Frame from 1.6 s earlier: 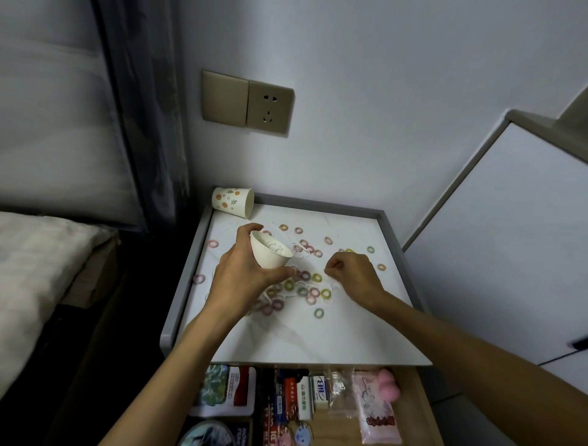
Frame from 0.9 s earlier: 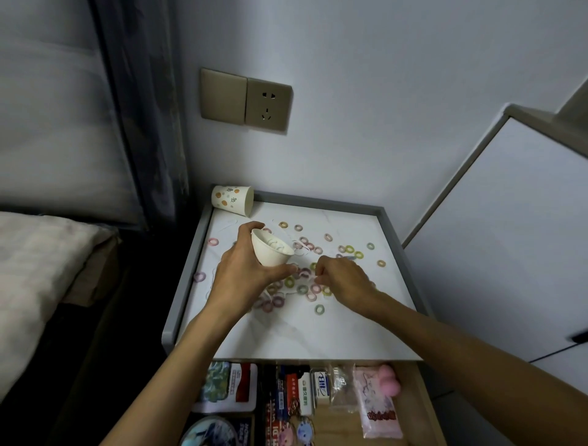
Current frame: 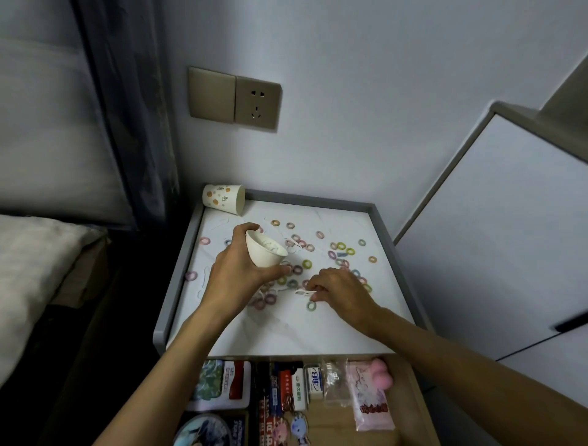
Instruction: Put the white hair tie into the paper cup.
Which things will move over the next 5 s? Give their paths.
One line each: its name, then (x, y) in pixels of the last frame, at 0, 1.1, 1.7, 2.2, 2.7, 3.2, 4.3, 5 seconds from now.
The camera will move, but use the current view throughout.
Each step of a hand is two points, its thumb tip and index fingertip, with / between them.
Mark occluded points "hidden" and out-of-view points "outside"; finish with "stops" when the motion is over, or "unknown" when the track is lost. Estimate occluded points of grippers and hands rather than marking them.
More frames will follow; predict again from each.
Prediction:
white paper cup: (265, 251) (260, 247) (238, 231) (240, 234) (245, 235) (247, 237) (253, 242) (256, 244)
bunch of white floss picks: (305, 292) (267, 240) hidden hidden hidden hidden hidden hidden
bunch of white floss picks: hidden hidden (313, 244) (321, 234) (327, 255) (339, 250) (330, 248) (321, 245)
left hand: (289, 269)/(259, 226) (283, 269)/(255, 220) (263, 251)/(231, 212) (265, 253)/(234, 214) (270, 256)/(239, 217) (272, 256)/(242, 217) (275, 262)/(250, 221) (278, 266)/(254, 226)
right hand: (311, 295)/(308, 285) (264, 237)/(252, 230) (305, 250)/(306, 247) (318, 236)/(319, 234) (321, 259)/(323, 253) (343, 243)/(341, 244) (333, 256)/(328, 245) (326, 249)/(327, 246)

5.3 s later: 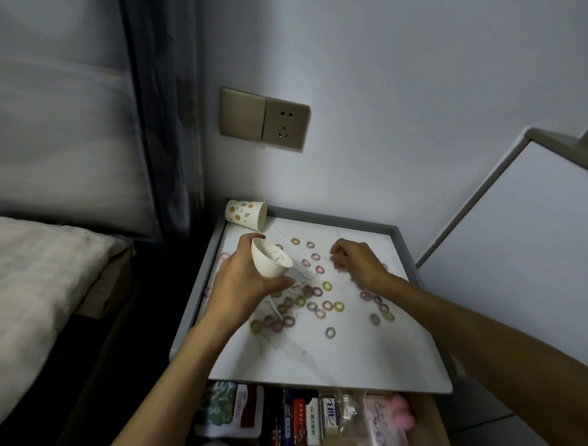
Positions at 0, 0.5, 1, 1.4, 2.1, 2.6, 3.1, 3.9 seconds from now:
white paper cup: (270, 259) (259, 255) (262, 257) (275, 264) (280, 270) (283, 275) (280, 266) (261, 258)
bunch of white floss picks: (333, 258) (308, 259) (309, 258) (326, 248) (332, 252) (297, 262) hidden hidden
left hand: (293, 283)/(266, 239) (283, 277)/(255, 237) (285, 278)/(257, 237) (297, 286)/(271, 244) (301, 293)/(278, 251) (306, 297)/(285, 250) (300, 289)/(277, 247) (284, 280)/(259, 240)
right hand: (334, 256)/(332, 258) (304, 260)/(319, 258) (308, 260)/(319, 254) (331, 251)/(333, 260) (332, 253)/(330, 261) (290, 273)/(279, 266) (358, 245)/(370, 237) (287, 246)/(293, 235)

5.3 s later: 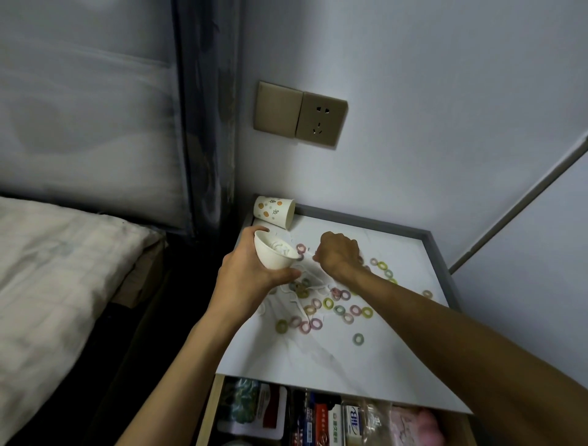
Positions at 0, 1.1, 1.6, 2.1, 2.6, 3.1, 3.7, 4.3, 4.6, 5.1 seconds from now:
white paper cup: (276, 252) (278, 253) (277, 253) (286, 261) (287, 257) (266, 246) (267, 247) stops
white floss pick: hidden hidden (330, 249) (309, 243) (294, 250) hidden hidden hidden hidden hidden
bunch of white floss picks: hidden hidden hidden hidden hidden hidden hidden (317, 285) (316, 285) (304, 282)
left hand: (301, 272)/(271, 231) (304, 273)/(273, 231) (303, 274)/(273, 232) (310, 286)/(283, 241) (309, 284)/(287, 238) (292, 267)/(263, 227) (293, 267)/(262, 229) stops
right hand: (316, 251)/(324, 247) (332, 268)/(331, 260) (329, 252)/(331, 252) (318, 240)/(304, 240) (306, 233)/(296, 225) (310, 254)/(307, 250) (335, 281)/(330, 270) (321, 290)/(314, 274) (313, 293)/(310, 279) (308, 287)/(310, 278)

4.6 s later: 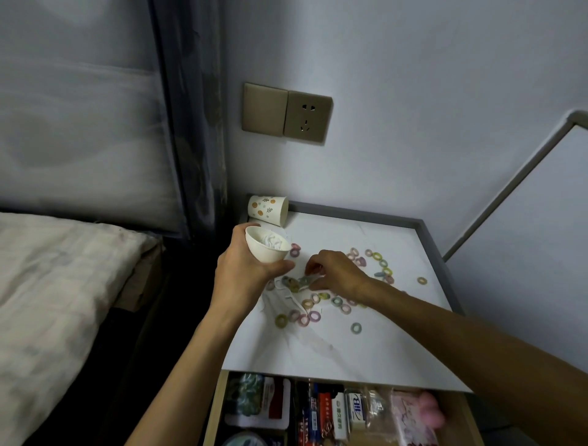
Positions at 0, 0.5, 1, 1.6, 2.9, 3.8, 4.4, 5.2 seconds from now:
white paper cup: (266, 246) (264, 245) (262, 244) (254, 242) (259, 247) (226, 238) (204, 241) (211, 245)
bunch of white floss picks: (312, 279) (301, 277) (306, 277) (299, 280) (321, 300) (287, 297) (263, 285) (272, 284)
left hand: (292, 263)/(262, 229) (291, 262)/(260, 228) (289, 261)/(258, 226) (280, 257)/(250, 224) (284, 270)/(256, 229) (257, 255)/(221, 222) (236, 257)/(198, 222) (241, 262)/(206, 228)
right hand: (310, 286)/(306, 273) (305, 282)/(306, 273) (312, 283)/(306, 273) (297, 281)/(300, 273) (326, 307)/(325, 303) (293, 299)/(304, 300) (259, 284)/(270, 283) (288, 286)/(282, 276)

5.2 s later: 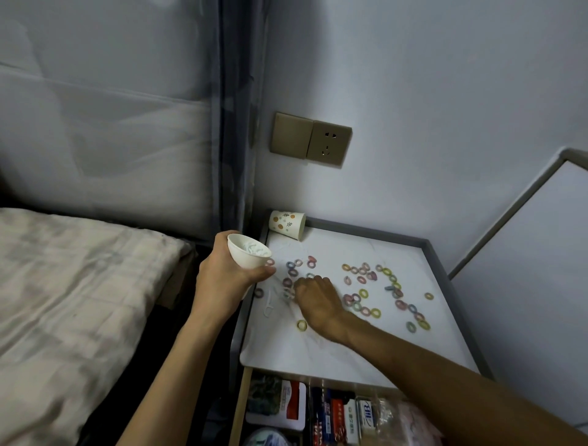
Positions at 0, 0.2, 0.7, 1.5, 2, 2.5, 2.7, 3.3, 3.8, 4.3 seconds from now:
white paper cup: (248, 252) (252, 255) (268, 253) (256, 245) (264, 248) (291, 257) (294, 258) (290, 256) (276, 250) (249, 244)
bunch of white floss picks: (292, 292) (302, 263) (273, 245) hidden hidden hidden hidden hidden hidden hidden
bunch of white floss picks: hidden hidden hidden hidden (306, 266) (365, 281) (370, 292) (359, 277) (338, 264) (297, 263)
left hand: (274, 268)/(244, 237) (276, 275)/(249, 242) (291, 275)/(269, 236) (282, 262)/(253, 231) (290, 265)/(262, 233) (313, 275)/(287, 241) (319, 277)/(291, 243) (312, 276)/(288, 242) (300, 266)/(272, 235) (277, 258)/(246, 230)
right hand: (307, 294)/(302, 285) (304, 258)/(298, 258) (273, 234)/(262, 230) (306, 258)/(304, 255) (312, 267)/(314, 262) (369, 287)/(367, 282) (371, 299)/(371, 295) (360, 283)/(361, 280) (344, 263)/(341, 259) (296, 264)/(298, 260)

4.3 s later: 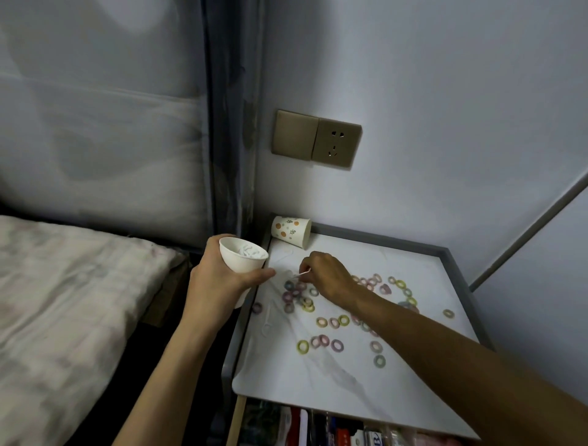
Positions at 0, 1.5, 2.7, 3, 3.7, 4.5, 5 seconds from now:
white paper cup: (243, 257) (213, 249) (235, 254) (238, 255) (239, 255) (237, 254) (234, 254)
bunch of white floss picks: (300, 274) hidden hidden (291, 287) (299, 293) (290, 284) (271, 310)
left hand: (273, 273)/(240, 241) (246, 266)/(210, 230) (264, 270)/(229, 237) (268, 271)/(233, 238) (269, 272)/(235, 238) (268, 271)/(232, 237) (264, 270)/(229, 236)
right hand: (299, 275)/(302, 271) (286, 262)/(278, 253) (300, 271)/(299, 273) (289, 290)/(293, 283) (294, 295)/(299, 288) (291, 292)/(283, 288) (269, 320)/(257, 308)

